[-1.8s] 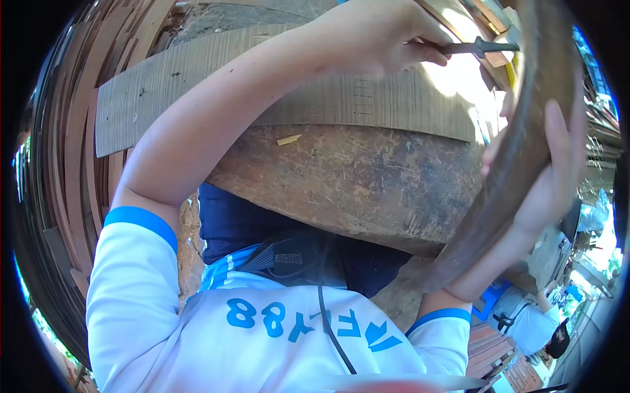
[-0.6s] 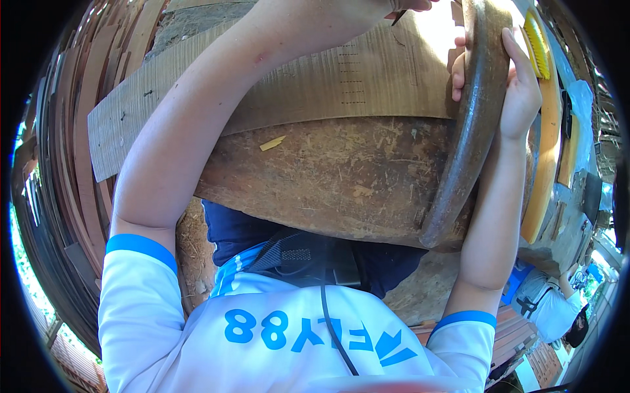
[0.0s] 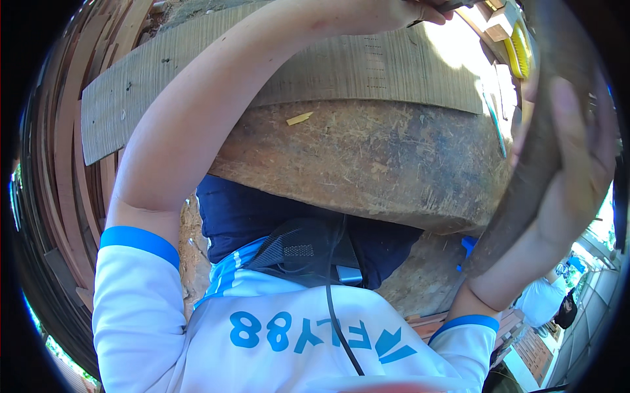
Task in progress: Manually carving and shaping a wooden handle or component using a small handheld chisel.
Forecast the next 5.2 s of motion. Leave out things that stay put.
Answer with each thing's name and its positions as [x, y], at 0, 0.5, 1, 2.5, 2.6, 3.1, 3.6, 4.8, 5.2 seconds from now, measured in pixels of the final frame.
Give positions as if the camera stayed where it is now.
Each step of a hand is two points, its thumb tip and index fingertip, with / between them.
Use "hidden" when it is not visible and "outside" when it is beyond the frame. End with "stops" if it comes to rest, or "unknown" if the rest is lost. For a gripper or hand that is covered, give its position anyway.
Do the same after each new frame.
curved dark brown wooden handle: [546, 123] [530, 114] [586, 121] [580, 132] [558, 122] [571, 103] [473, 68] [579, 149] [519, 81]
small dark metal chisel: [448, 6] [459, 10] [439, 1] [461, 2] [459, 0] outside [426, 7] [468, 7] outside
left hand: [444, 20]/[448, 15] [443, 23]/[446, 18] [444, 9]/[445, 5] [450, 17]/[451, 13] [445, 16]/[447, 12] [438, 2]/[441, 5] [442, 10]/[443, 10] [449, 19]/[453, 17] [444, 5]/[449, 1]

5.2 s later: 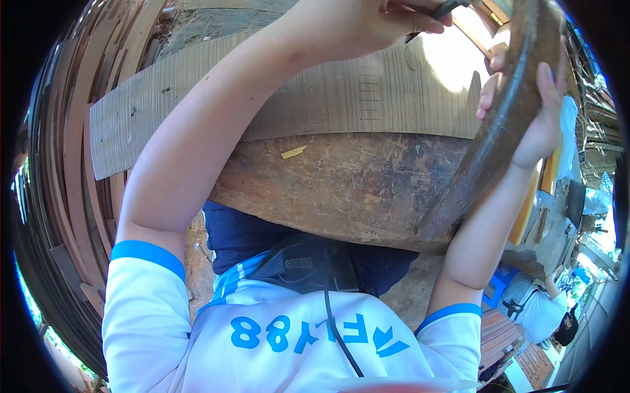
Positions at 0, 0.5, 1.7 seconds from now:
curved dark brown wooden handle: [517, 103] [485, 97] [565, 162]
small dark metal chisel: [443, 10] [458, 36] [457, 31]
left hand: [438, 25]/[444, 19] [445, 54]/[449, 44] [432, 44]/[437, 42]
right hand: [550, 72]/[511, 32] [512, 60]/[470, 51] [585, 138]/[563, 114]

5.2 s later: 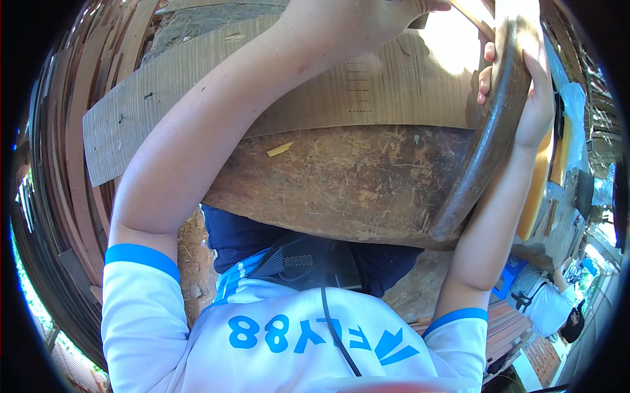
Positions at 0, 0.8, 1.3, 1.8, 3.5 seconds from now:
left hand: [436, 2]/outside [452, 9]/[430, 2] [444, 6]/outside [444, 6]/outside [432, 15]/[409, 8]

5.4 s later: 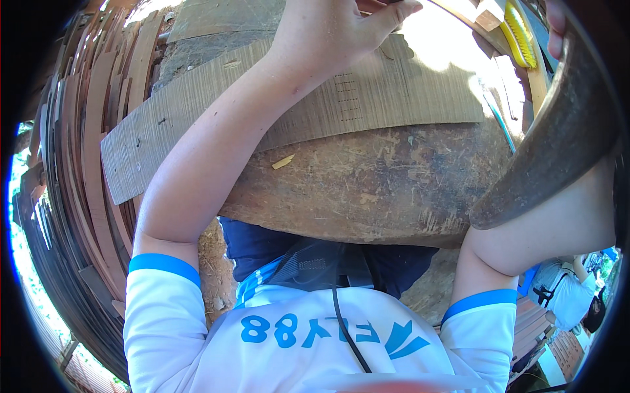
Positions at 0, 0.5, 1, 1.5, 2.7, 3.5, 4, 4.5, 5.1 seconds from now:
curved dark brown wooden handle: [576, 113] [535, 59] [514, 88] [530, 123] [501, 79] [528, 87] [533, 77] [475, 71] [468, 72]
small dark metal chisel: hidden outside outside outside outside outside outside [405, 10] [403, 19]
left hand: [416, 5]/[396, 0] [420, 4]/[394, 4] [417, 7]/[391, 3] [424, 16]/[398, 9] [409, 0]/[387, 0] [422, 9]/[400, 1] outside outside outside

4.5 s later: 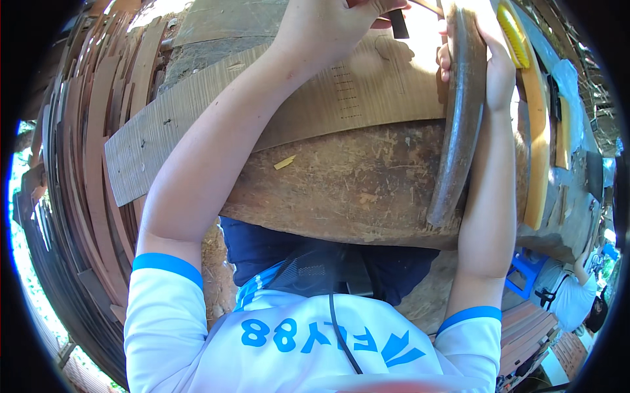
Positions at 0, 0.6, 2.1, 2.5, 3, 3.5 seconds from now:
curved dark brown wooden handle: [467, 74] [458, 74] hidden [452, 75] [551, 120] [486, 81]
small dark metal chisel: [397, 17] [395, 25] [393, 24] [388, 25] outside outside
left hand: outside/[398, 1] [403, 6]/[405, 3] [405, 7]/outside [402, 8]/outside [412, 16]/[404, 4] [405, 9]/[397, 1]
right hand: [484, 26]/[443, 27] [501, 20]/[481, 17] unknown

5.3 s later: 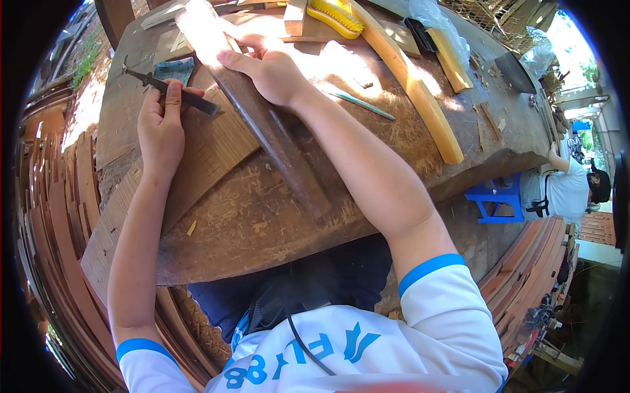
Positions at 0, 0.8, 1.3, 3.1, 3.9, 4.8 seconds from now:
curved dark brown wooden handle: [246, 98] [282, 74] [279, 76] hidden [298, 76] [434, 34]
small dark metal chisel: [169, 89] [214, 58] [216, 65] [222, 41] [225, 75] [229, 71]
left hand: [172, 82]/[183, 83] [222, 71]/[222, 69] [219, 70]/[223, 61] [226, 68]/[227, 67] [221, 63]/[231, 63] [231, 58]/[238, 59]
right hand: [219, 58]/[229, 55] [267, 25]/[251, 58] [265, 26]/[246, 57] unknown

